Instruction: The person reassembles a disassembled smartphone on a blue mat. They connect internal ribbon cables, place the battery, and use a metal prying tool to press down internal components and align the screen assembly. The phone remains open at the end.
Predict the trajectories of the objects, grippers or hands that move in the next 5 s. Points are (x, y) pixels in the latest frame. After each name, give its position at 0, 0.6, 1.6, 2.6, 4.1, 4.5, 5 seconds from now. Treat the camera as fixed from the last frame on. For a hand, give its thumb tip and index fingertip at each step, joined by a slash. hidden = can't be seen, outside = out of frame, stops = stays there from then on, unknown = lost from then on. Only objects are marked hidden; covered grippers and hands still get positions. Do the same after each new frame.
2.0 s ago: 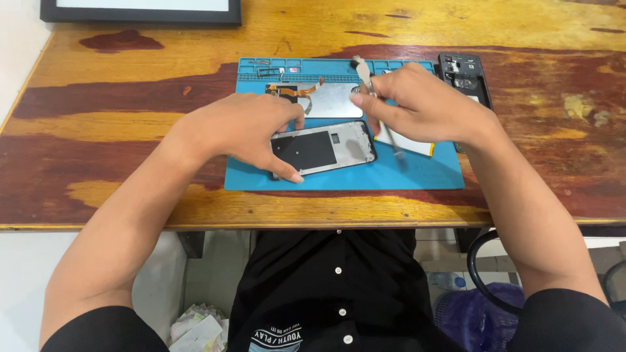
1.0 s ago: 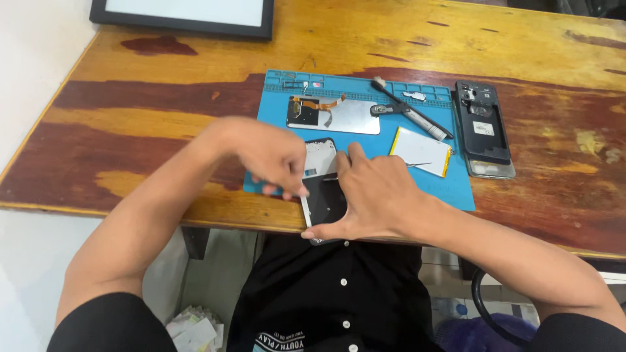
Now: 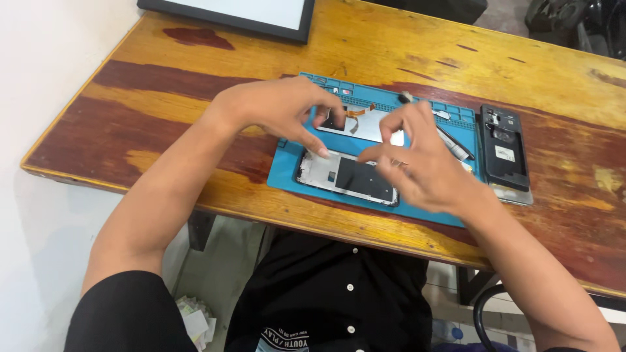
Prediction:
metal prying tool: (389, 162) (373, 149) (363, 153) (364, 154) (429, 154) (463, 155) (476, 156)
left hand: (320, 158)/(333, 125) (320, 136)/(330, 145) (313, 146)/(303, 120) (312, 148)/(302, 121) (307, 164)/(302, 122) stops
right hand: (381, 165)/(369, 160) (361, 153)/(348, 146) (359, 158)/(346, 155) (359, 156)/(347, 153) (395, 161)/(391, 155) (414, 162)/(407, 155) (421, 162)/(418, 158)

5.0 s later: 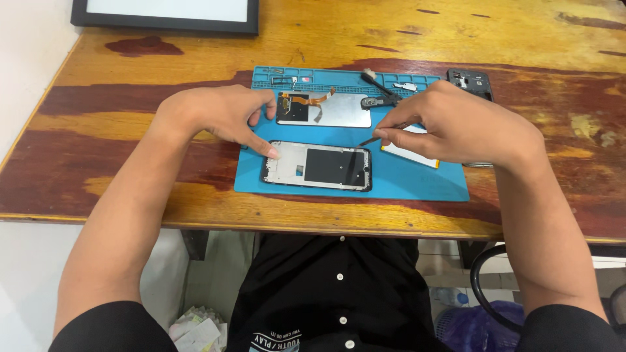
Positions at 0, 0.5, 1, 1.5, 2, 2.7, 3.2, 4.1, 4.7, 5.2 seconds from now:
phone midframe with circuit board: (317, 166) (315, 167) (315, 170) (324, 167) (318, 167) (286, 92) (285, 88) (283, 99) (273, 87) (283, 63)
phone screen panel with orange ribbon cable: (324, 110) (324, 110) (324, 110) (324, 110) (324, 110) (331, 113) (335, 110) (343, 89) (335, 91) (349, 86)
metal prying tool: (393, 130) (396, 130) (418, 92) (377, 124) (380, 141) stops
left hand: (271, 159)/(262, 117) (270, 159)/(261, 118) (276, 155)/(259, 112) (337, 202)/(332, 144) (330, 197)/(325, 144) (262, 57)/(329, 73) (268, 44)/(314, 55) (278, 49)/(322, 77) (240, 30)/(289, 71) (273, 38)/(275, 31)
right hand: (382, 138)/(381, 133) (382, 136)/(387, 129) (387, 89)/(401, 106) (360, 132)/(368, 122) (348, 122)/(360, 113) (348, 134)/(344, 106) (356, 134)/(352, 121) (343, 100)/(340, 88) (328, 107)/(356, 28) (337, 111)/(369, 26)

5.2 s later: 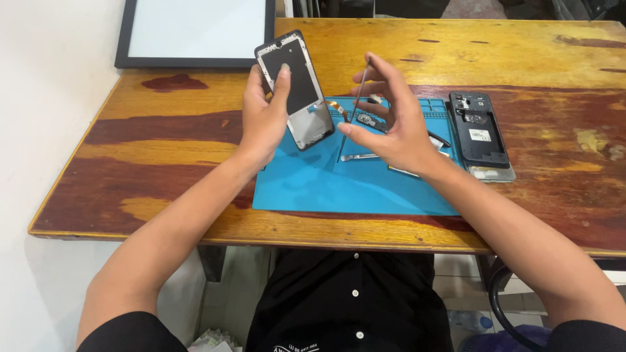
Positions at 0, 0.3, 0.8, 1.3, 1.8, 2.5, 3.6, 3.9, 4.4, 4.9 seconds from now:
phone midframe with circuit board: (295, 91) (301, 98) (301, 99) (325, 109) (328, 121) (320, 122) (329, 124) stops
phone screen panel with orange ribbon cable: (354, 110) (345, 114) (336, 124) (336, 122) (337, 123) (332, 125) stops
left hand: (286, 71)/(288, 64) (294, 75)/(292, 73) (299, 75)/(286, 90) (337, 107)/(313, 104) (334, 126)/(327, 84) (314, 155)/(329, 97) (336, 163)/(336, 105) (336, 163)/(335, 103) (336, 161)/(337, 96) (341, 164)/(338, 98)
right hand: (345, 132)/(370, 56) (334, 140)/(357, 63) (325, 147)/(347, 73) (331, 132)/(354, 76) (333, 128)/(350, 73) (327, 138)/(340, 78) (328, 138)/(344, 79) (327, 139)/(343, 80) (325, 139)/(339, 79) (327, 139)/(337, 82)

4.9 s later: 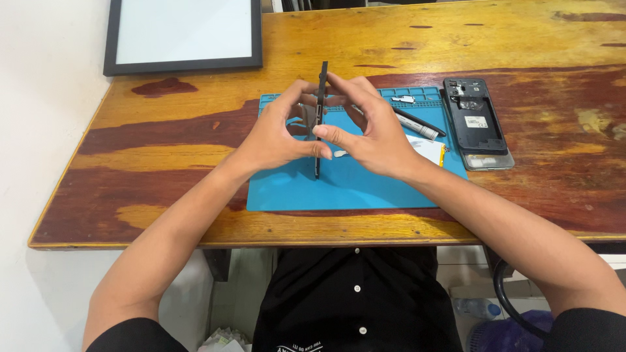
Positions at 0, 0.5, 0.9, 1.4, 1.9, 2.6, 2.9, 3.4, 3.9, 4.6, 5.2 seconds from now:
phone midframe with circuit board: (320, 119) (313, 118) (289, 107) (293, 101) (321, 112) (316, 135) (316, 132) (311, 128) (332, 156) (336, 158) (333, 166)
phone screen panel with orange ribbon cable: (322, 119) (317, 118) (289, 107) (293, 101) hidden hidden hidden hidden hidden hidden hidden
metal prying tool: (342, 154) (342, 154) (342, 154) (342, 154) (342, 154) (342, 154) (354, 153) (367, 153) (382, 129) (391, 130) (391, 130)
left hand: (333, 159)/(328, 91) (327, 130)/(328, 100) (279, 81)/(318, 82) (283, 74)/(314, 80) (269, 115)/(270, 105) (285, 165)/(288, 123) (295, 166)/(301, 116) (286, 160)/(297, 105) (310, 185)/(322, 132) (319, 188)/(327, 140) (310, 194)/(322, 146)
right hand: (317, 134)/(326, 74) (320, 120)/(326, 68) (318, 137)/(333, 141) (321, 147)/(344, 167) (364, 123)/(378, 124) (359, 139)/(361, 138) (356, 141)/(358, 140) (380, 159)/(369, 135) (367, 167)/(361, 122) (366, 185)/(357, 139) (370, 190)/(359, 145)

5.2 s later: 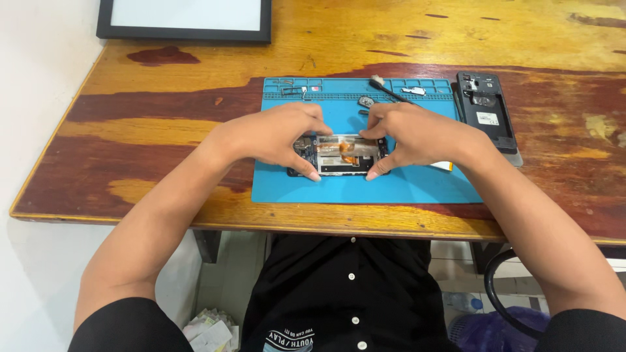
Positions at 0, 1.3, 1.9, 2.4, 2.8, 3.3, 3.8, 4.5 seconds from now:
phone midframe with circuit board: (338, 155) (338, 153) (329, 151) stops
left hand: (314, 182)/(328, 135) (324, 176)/(333, 143) (313, 143)/(320, 123) (308, 153)/(317, 122) (307, 145)/(319, 121) (305, 146)/(318, 117) (285, 168)/(309, 110) (299, 137)/(293, 86)
right hand: (374, 182)/(365, 136) (360, 160)/(359, 148) (339, 174)/(320, 159) (329, 180)/(321, 156) (328, 180)/(314, 151) stops

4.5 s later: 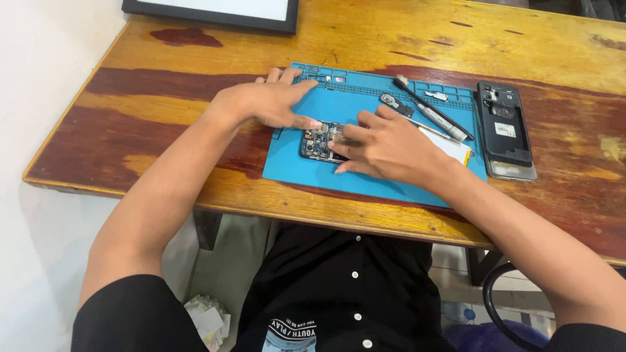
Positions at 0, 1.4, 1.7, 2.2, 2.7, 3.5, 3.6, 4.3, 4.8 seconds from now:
left hand: (315, 131)/(312, 80) (306, 130)/(315, 85) (303, 149)/(307, 83) (307, 134)/(308, 84) (312, 111)/(310, 81) (322, 121)/(311, 82) (318, 127)/(306, 82) (306, 139)/(318, 122) (307, 138)/(314, 127)
right hand: (341, 176)/(334, 145) (336, 171)/(332, 147) (329, 169)/(327, 135) (328, 168)/(326, 142) (328, 169)/(326, 142) (330, 170)/(326, 142) stops

